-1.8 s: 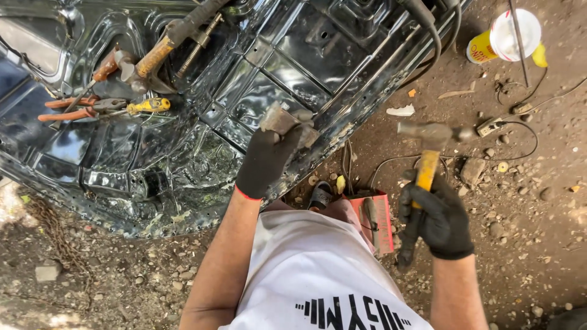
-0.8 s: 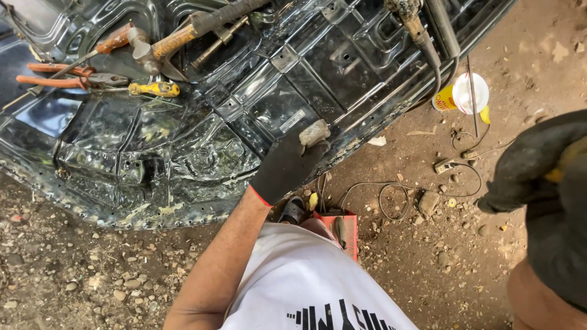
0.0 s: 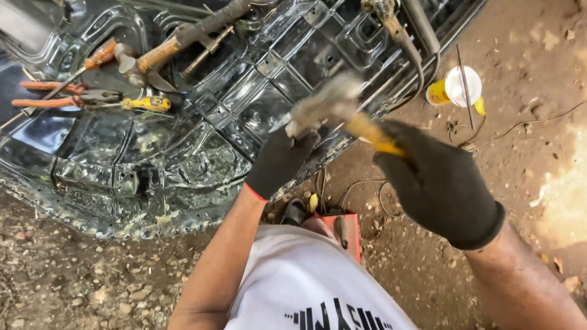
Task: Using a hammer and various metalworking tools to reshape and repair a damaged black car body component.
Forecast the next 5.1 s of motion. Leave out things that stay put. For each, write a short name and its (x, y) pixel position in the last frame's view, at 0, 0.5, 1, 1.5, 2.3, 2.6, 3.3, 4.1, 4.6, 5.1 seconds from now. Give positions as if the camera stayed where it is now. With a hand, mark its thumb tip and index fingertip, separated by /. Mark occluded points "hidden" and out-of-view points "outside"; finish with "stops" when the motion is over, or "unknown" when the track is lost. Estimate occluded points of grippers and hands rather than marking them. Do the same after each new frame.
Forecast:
ball-peen hammer with yellow handle: (371, 133) (427, 143) (460, 135) (475, 104) (551, 86) (425, 108) (456, 81) (470, 145) (403, 220) (374, 253)
wide steel chisel-shaped dolly block: (301, 129) (320, 119) (326, 124) (334, 112) (358, 93) (358, 97) (382, 77) (366, 72) (283, 148) (271, 149)
left hand: (314, 142)/(315, 131) (332, 133)/(328, 125) (336, 137)/(327, 123) (345, 125)/(332, 124) (369, 106)/(362, 104) (369, 112)/(363, 110) (391, 90)/(384, 88) (378, 85)/(366, 88) (295, 152)/(297, 137) (286, 152)/(287, 138)
right hand: (379, 171)/(379, 139) (430, 166)/(440, 137) (438, 159)/(442, 128) (472, 141)/(492, 98) (531, 129)/(569, 74) (437, 136)/(447, 105) (469, 110)/(476, 78) (462, 155)/(472, 136) (375, 303)/(377, 314) (368, 261)/(371, 273)

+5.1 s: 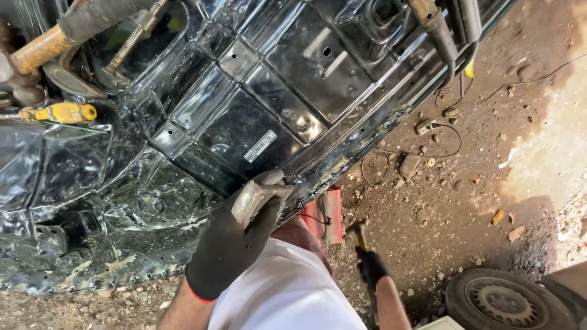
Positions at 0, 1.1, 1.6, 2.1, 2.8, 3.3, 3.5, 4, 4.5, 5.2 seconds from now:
ball-peen hammer with yellow handle: (362, 242) (333, 261) (336, 255) (325, 262) (354, 241) (412, 193) (447, 182) outside (578, 176) outside
wide steel chisel-shaped dolly block: (258, 199) (380, 101) (409, 83) (393, 75) (419, 62) (398, 63) (401, 66) (420, 80) (395, 75) (387, 87)
left hand: (278, 204)/(278, 180) (390, 113)/(397, 97) (418, 109)/(394, 92) (412, 89)/(379, 65) (421, 80)/(417, 76) (411, 89)/(388, 101) (414, 91)/(391, 99) (420, 102)/(401, 102) (405, 99)/(377, 113) (399, 113)/(369, 124)
right hand: (357, 250)/(359, 261) (330, 272)/(331, 285) (331, 259)/(331, 272) (320, 265)/(322, 280) (349, 245)/(346, 254) (404, 210)/(394, 207) (438, 205)/(426, 198) outside (567, 219)/(582, 188) (581, 223)/outside

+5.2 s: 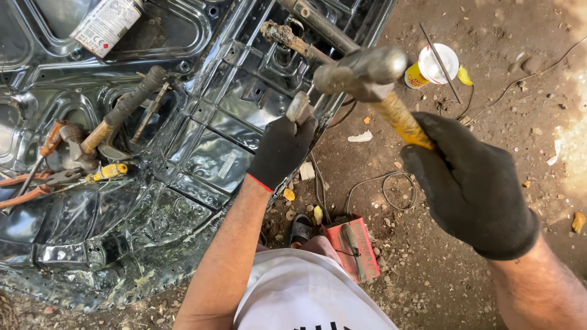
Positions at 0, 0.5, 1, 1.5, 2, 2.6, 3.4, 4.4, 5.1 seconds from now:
ball-peen hammer with yellow handle: (402, 121) (381, 126) (348, 185) (337, 174) (369, 176) (338, 112) (345, 147) (302, 151) (316, 130)
wide steel chisel-shaped dolly block: (300, 108) (295, 111) (304, 105) (308, 105) (270, 140) (260, 139) (259, 144) (284, 143) (276, 154)
left hand: (313, 123)/(300, 138) (308, 125)/(301, 135) (315, 118)/(308, 128) (318, 121)/(312, 126) (282, 152)/(278, 160) (272, 155)/(271, 167) (271, 157)/(271, 164) (291, 158)/(286, 160) (282, 172)/(278, 170)
right hand: (409, 155)/(411, 124) (387, 156)/(383, 140) (351, 193)/(345, 196) (339, 190)/(335, 198) (365, 198)/(362, 195) (352, 141)/(347, 112) (352, 171)/(352, 141) (325, 169)/(315, 130) (309, 174)/(308, 128)

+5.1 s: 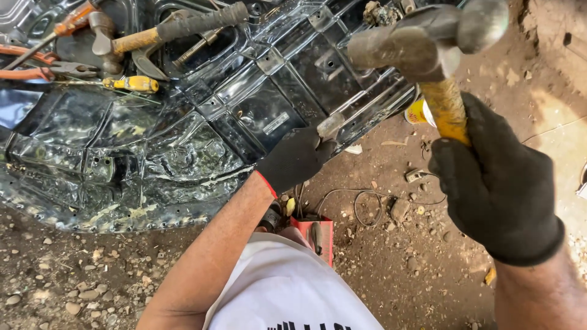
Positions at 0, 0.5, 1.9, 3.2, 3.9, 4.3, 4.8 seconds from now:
ball-peen hammer with yellow handle: (447, 110) (412, 126) (351, 158) (295, 225) (282, 229) (268, 226) (278, 241)
wide steel chisel-shaped dolly block: (330, 127) (321, 133) (290, 153) (289, 160) (272, 163) (261, 159) (257, 168)
left hand: (332, 146)/(324, 144) (322, 149)/(315, 149) (297, 169)/(290, 166) (295, 180)/(289, 177) (277, 182)/(272, 183) (266, 183)/(264, 181) (259, 191)/(256, 188)
right hand: (425, 146)/(430, 107) (417, 164)/(414, 126) (377, 174)/(366, 144) (291, 240)/(283, 240) (277, 245)/(271, 250) (266, 244)/(258, 247) (270, 250)/(265, 251)

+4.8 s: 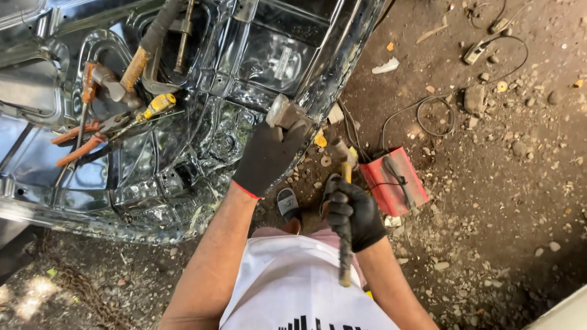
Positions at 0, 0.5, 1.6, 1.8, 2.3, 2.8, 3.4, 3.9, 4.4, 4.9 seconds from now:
ball-peen hammer with yellow handle: (346, 175) (329, 175) (320, 189) (340, 203) (308, 207) (340, 226) (336, 221) (312, 223) (322, 237) (305, 217)
wide steel chisel-shaped dolly block: (287, 116) (284, 118) (272, 131) (271, 142) (269, 145) (249, 157) (261, 152) (267, 149) (266, 148) (261, 144)
left hand: (300, 136)/(297, 135) (295, 137)/(296, 137) (279, 153)/(284, 150) (279, 158)/(282, 155) (281, 161)/(273, 166) (257, 163)/(264, 161) (270, 163)/(272, 163) (274, 167)/(271, 168) (272, 167)/(273, 168) (270, 165)/(269, 163)
right hand: (342, 187)/(338, 189) (332, 189)/(330, 194) (324, 206)/(326, 216) (334, 208)/(335, 215) (316, 223)/(313, 228) (342, 235)/(340, 247) (336, 231)/(323, 233) (311, 236)/(302, 234) (323, 251)/(310, 250) (303, 234)/(302, 247)

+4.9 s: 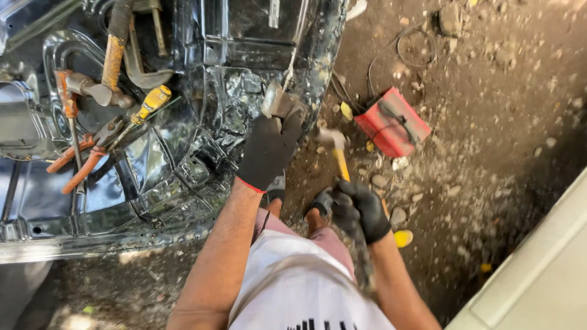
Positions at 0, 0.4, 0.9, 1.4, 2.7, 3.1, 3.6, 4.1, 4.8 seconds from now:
ball-peen hammer with yellow handle: (342, 167) (337, 180) (346, 189) (351, 180) (337, 188) (356, 190) (329, 180) (325, 193) (350, 214)
wide steel chisel-shaped dolly block: (282, 103) (286, 112) (271, 112) (279, 113) (276, 125) (277, 127) (276, 125) (269, 134) (238, 154)
left hand: (296, 122)/(293, 122) (298, 117)/(297, 118) (281, 129)/(285, 131) (290, 132)/(293, 130) (288, 138)/(288, 130) (288, 141)/(285, 135) (281, 146)/(281, 144) (280, 152)/(280, 144) (247, 170)/(253, 159)
right hand: (344, 184)/(348, 196) (339, 191)/(332, 193) (345, 202)/(339, 205) (353, 192)/(343, 195) (338, 198)/(340, 211) (353, 195)/(355, 202) (327, 198)/(322, 200) (321, 210)/(318, 214) (348, 221)/(338, 215)

